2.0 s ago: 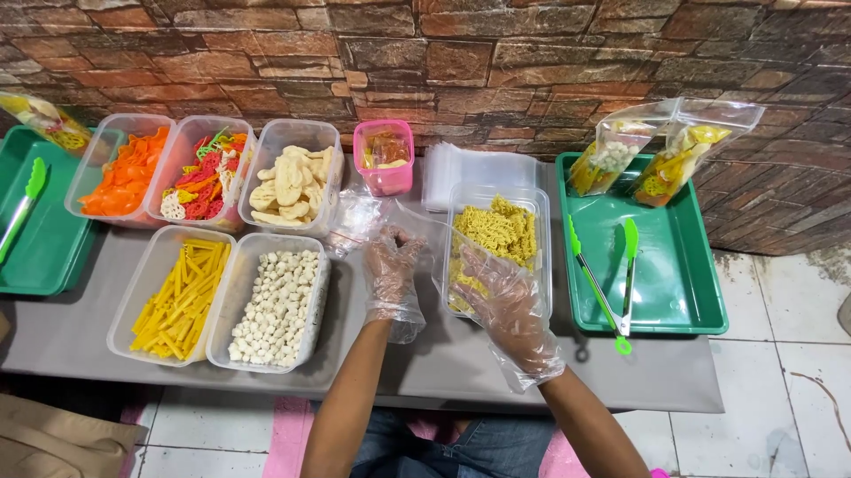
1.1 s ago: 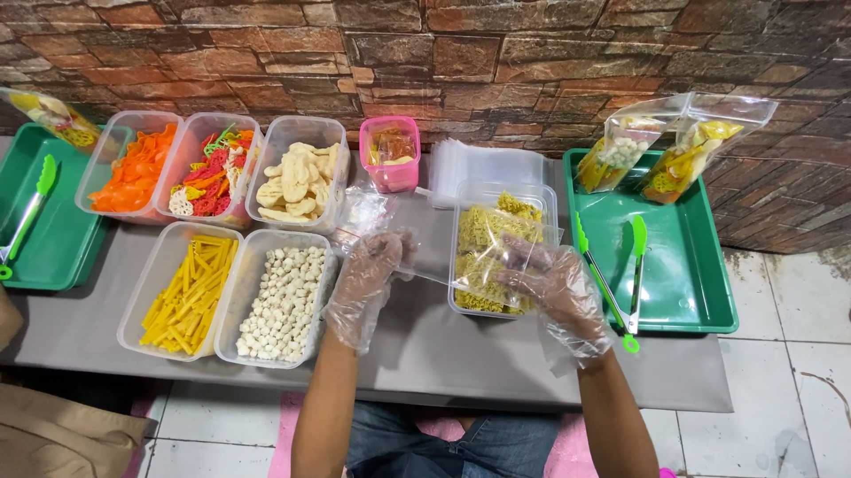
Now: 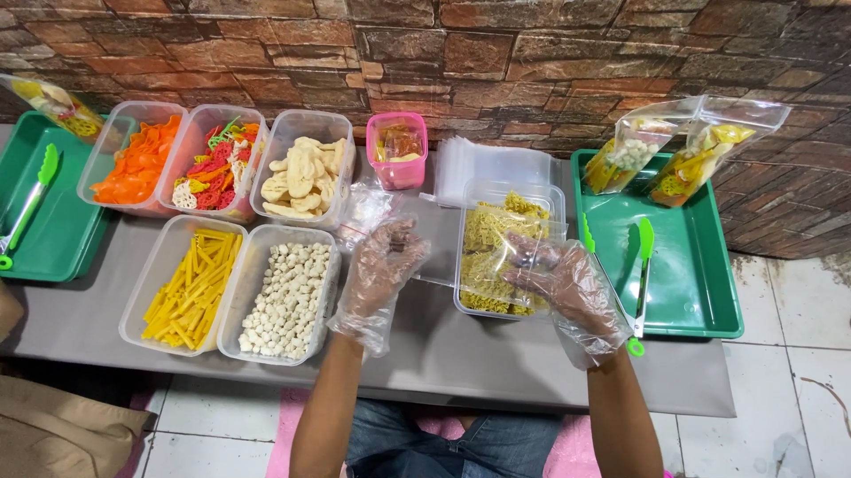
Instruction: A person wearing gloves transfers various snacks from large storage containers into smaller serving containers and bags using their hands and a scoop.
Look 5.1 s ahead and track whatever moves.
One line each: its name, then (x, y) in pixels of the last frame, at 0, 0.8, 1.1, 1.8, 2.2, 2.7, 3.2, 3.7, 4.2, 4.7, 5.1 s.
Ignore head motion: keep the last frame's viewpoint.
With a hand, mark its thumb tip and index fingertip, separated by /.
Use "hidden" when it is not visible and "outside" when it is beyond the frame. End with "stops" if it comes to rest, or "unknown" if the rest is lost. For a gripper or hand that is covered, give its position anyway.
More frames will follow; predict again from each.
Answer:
clear empty plastic zip bag: (472, 256) (468, 251) (468, 250) (471, 257) (469, 261) (470, 262) (477, 250) (478, 264) (486, 284) (488, 299) (490, 301)
left hand: (431, 254)/(419, 226) (424, 241)/(408, 232) (421, 240)/(407, 232) (428, 247)/(423, 234) (425, 238)/(410, 225) (423, 238)/(412, 234) (427, 235)/(418, 226) (434, 214)/(433, 208) (487, 223)/(482, 220) (491, 246)/(490, 242) (479, 253)/(483, 251)
right hand: (524, 274)/(521, 222) (483, 291)/(491, 269) (481, 293)/(489, 270) (484, 300)/(486, 264) (486, 302)/(493, 252) (486, 301)/(492, 245) (492, 293)/(493, 252) (559, 248)/(553, 224) (501, 229)/(503, 226) (499, 230)/(500, 231) (499, 242)/(503, 241)

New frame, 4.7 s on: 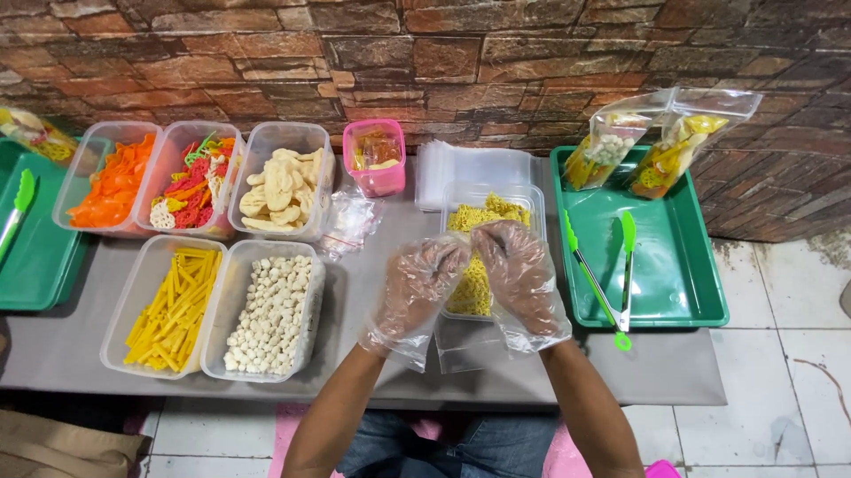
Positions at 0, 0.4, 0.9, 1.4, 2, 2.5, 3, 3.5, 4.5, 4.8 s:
clear empty plastic zip bag: (468, 303) (470, 305) (469, 301) (454, 274) (455, 281) (456, 281) (455, 281) (457, 287) (471, 323) (470, 317)
left hand: (468, 250)/(468, 245) (458, 257)/(462, 254) (443, 253)/(457, 245) (413, 226)/(402, 212) (409, 233)/(393, 214) (417, 226)/(414, 227) (408, 229)/(408, 231) (406, 231)/(408, 233) (462, 289)/(459, 304) (463, 292)/(461, 291)
right hand: (477, 233)/(478, 233) (476, 245)/(481, 244) (477, 255)/(487, 245) (489, 295)/(489, 266) (492, 282)/(483, 271) (491, 282)/(480, 269) (490, 285)/(480, 273) (485, 293)/(478, 274) (454, 274)/(452, 270) (450, 281)/(449, 278)

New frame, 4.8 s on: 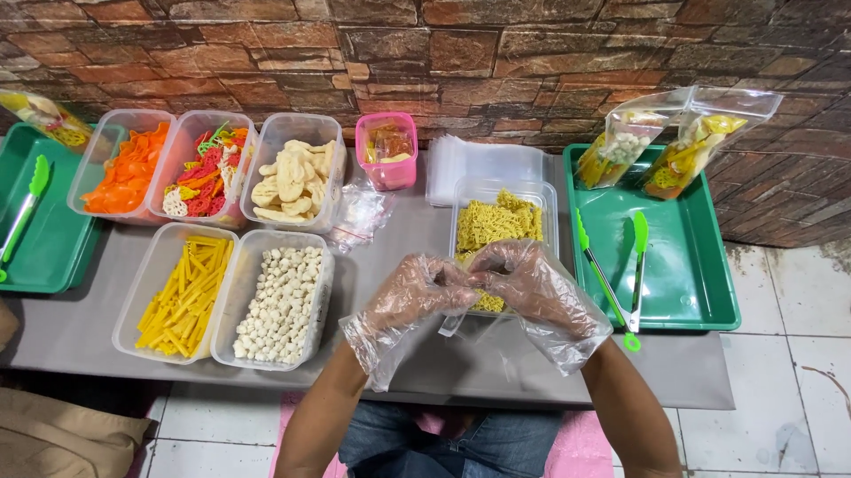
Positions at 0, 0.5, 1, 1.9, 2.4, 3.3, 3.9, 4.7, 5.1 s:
clear empty plastic zip bag: (481, 312) (478, 311) (481, 311) (478, 311) (472, 313) (468, 309) (464, 274) (442, 248) (448, 251)
left hand: (475, 286)/(472, 286) (428, 266)/(468, 275) (465, 293)/(474, 285) (461, 282)/(470, 284) (462, 265)/(461, 258) (461, 266)/(462, 268) (418, 233)/(418, 224) (506, 345)/(497, 246) (489, 356)/(495, 251)
right hand: (462, 275)/(461, 272) (471, 279)/(466, 275) (475, 282)/(472, 273) (478, 274)/(473, 267) (474, 274)/(467, 267) (472, 274)/(465, 270) (503, 284)/(499, 264) (498, 252)/(503, 253) (497, 253)/(503, 255)

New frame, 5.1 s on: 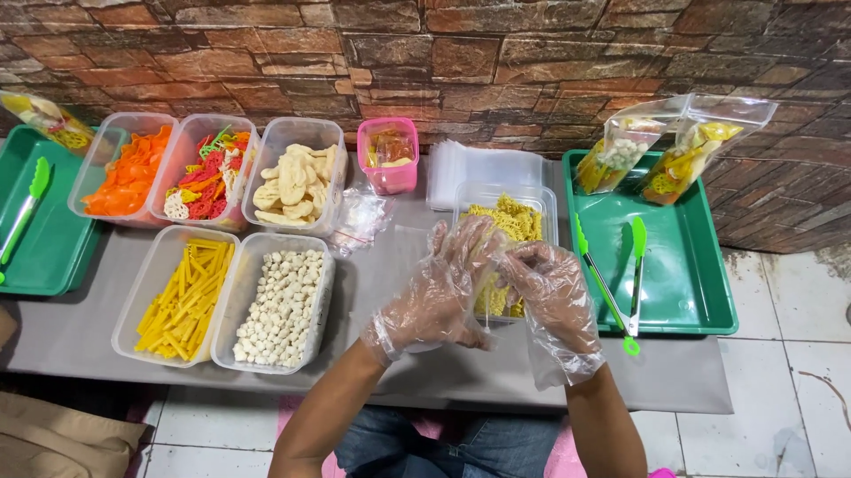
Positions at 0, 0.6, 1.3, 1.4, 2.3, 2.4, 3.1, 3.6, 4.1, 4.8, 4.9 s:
clear empty plastic zip bag: (449, 255) (453, 256) (432, 249) (432, 246) (444, 190) (445, 204) (448, 200) (483, 208) (464, 212) (469, 213) (470, 216)
left hand: (490, 359)/(496, 255) (480, 321)/(481, 231) (484, 272)/(489, 221) (490, 285)/(488, 213) (482, 246)/(470, 225) (476, 243)/(450, 220) (471, 246)/(455, 240) (466, 248)/(464, 254) (475, 257)/(464, 261) (464, 251)/(453, 246) (460, 252)/(455, 255)
right hand: (499, 257)/(504, 259) (492, 269)/(489, 260) (465, 245)/(463, 247) (486, 235)/(487, 245) (469, 245)/(478, 216) (474, 245)/(483, 220) (477, 259)/(484, 252) (488, 244)/(493, 221) (492, 243)/(498, 242) (500, 251)/(505, 260) (501, 252)/(508, 262)

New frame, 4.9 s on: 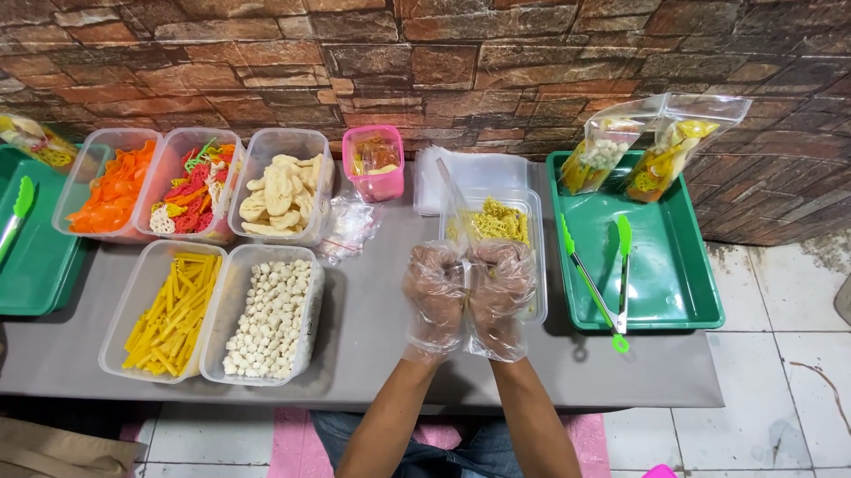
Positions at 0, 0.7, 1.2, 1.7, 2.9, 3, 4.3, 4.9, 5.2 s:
clear empty plastic zip bag: (457, 219) (458, 215) (485, 224) (478, 236) (470, 246) (471, 246) (462, 249) stops
left hand: (449, 255)/(445, 258) (454, 249)/(444, 249) (479, 267)/(471, 247) (454, 240)/(447, 211) (450, 229)/(445, 218) (448, 228)/(443, 218) (414, 225)/(412, 229) (405, 221)/(401, 233) (390, 212)/(393, 220)
right hand: (490, 254)/(497, 263) (470, 243)/(491, 235) (489, 230)/(497, 211) (530, 248)/(532, 223) (508, 247)/(507, 231) (507, 249)/(504, 234) (501, 243)/(500, 226) (490, 247)/(496, 230) (500, 256)/(503, 240)

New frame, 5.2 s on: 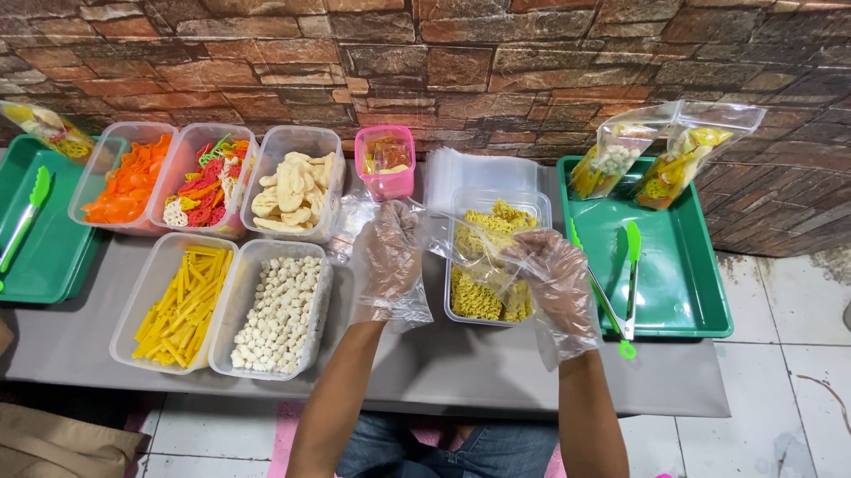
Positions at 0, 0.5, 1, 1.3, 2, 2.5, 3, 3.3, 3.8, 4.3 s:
clear empty plastic zip bag: (468, 246) (461, 236) (469, 236) (466, 228) (473, 227) (460, 235) (471, 245) (467, 241) stops
left hand: (402, 211)/(404, 219) (399, 208)/(402, 216) (400, 213)/(396, 217) (420, 221)/(415, 226) (393, 227)/(388, 239) (391, 234)/(391, 244) (422, 212)/(414, 216) (411, 203)/(408, 212) (418, 196)/(418, 205) (388, 197)/(386, 200)
right hand: (511, 258)/(514, 242) (495, 266)/(510, 258) (505, 258)/(500, 251) (503, 268)/(511, 232) (507, 259)/(520, 228) (508, 277)/(510, 238) (494, 280)/(512, 238) (483, 278)/(503, 242) (483, 279)/(499, 244) (474, 275)/(497, 242)

